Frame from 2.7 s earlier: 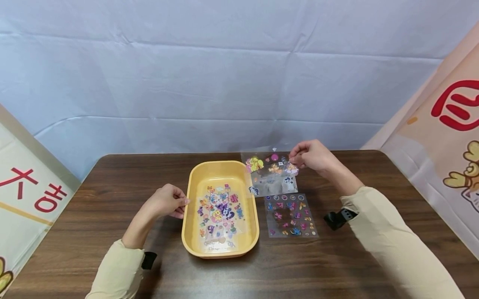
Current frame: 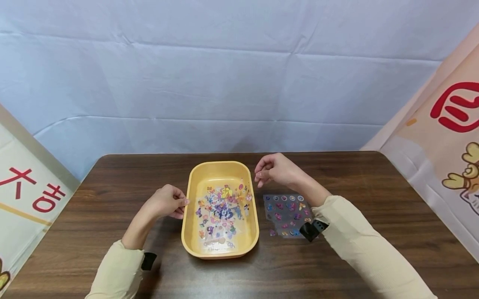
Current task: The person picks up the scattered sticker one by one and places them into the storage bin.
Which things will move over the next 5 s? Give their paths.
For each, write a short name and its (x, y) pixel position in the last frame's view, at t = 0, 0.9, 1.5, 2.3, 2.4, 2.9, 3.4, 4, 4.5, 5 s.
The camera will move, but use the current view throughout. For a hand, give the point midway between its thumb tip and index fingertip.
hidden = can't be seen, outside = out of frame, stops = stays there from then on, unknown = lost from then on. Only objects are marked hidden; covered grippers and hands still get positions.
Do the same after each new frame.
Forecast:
right hand: (262, 174) (259, 181) (255, 186) (262, 180) (264, 180) (274, 179) (285, 178) (298, 181) (304, 187) (309, 191)

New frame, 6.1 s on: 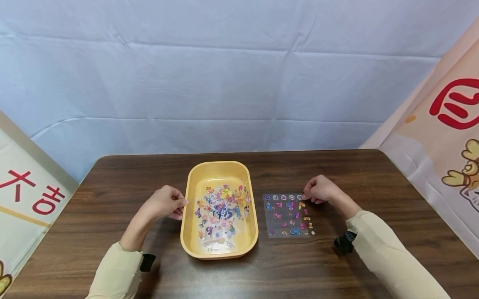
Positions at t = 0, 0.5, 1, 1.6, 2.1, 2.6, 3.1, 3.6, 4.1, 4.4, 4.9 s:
clear sticker sheet with round badges and small figures: (288, 216) (288, 216) (288, 216) (286, 214) (284, 213) (284, 213) (284, 213) (286, 214) (285, 212) (284, 210) (285, 204)
right hand: (308, 195) (308, 196) (308, 196) (308, 196) (308, 197) (308, 196) (307, 196) (309, 195) (310, 193) (311, 190) (313, 185)

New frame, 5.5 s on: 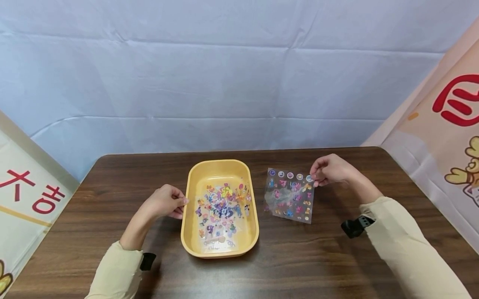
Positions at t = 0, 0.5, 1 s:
clear sticker sheet with round badges and small figures: (290, 194) (291, 188) (291, 182)
right hand: (318, 176) (320, 169) (321, 163)

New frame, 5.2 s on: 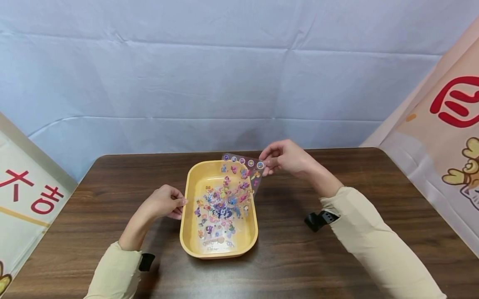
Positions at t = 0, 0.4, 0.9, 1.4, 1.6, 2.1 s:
clear sticker sheet with round badges and small figures: hidden (232, 183) (226, 191) (220, 195) (219, 197) (220, 202)

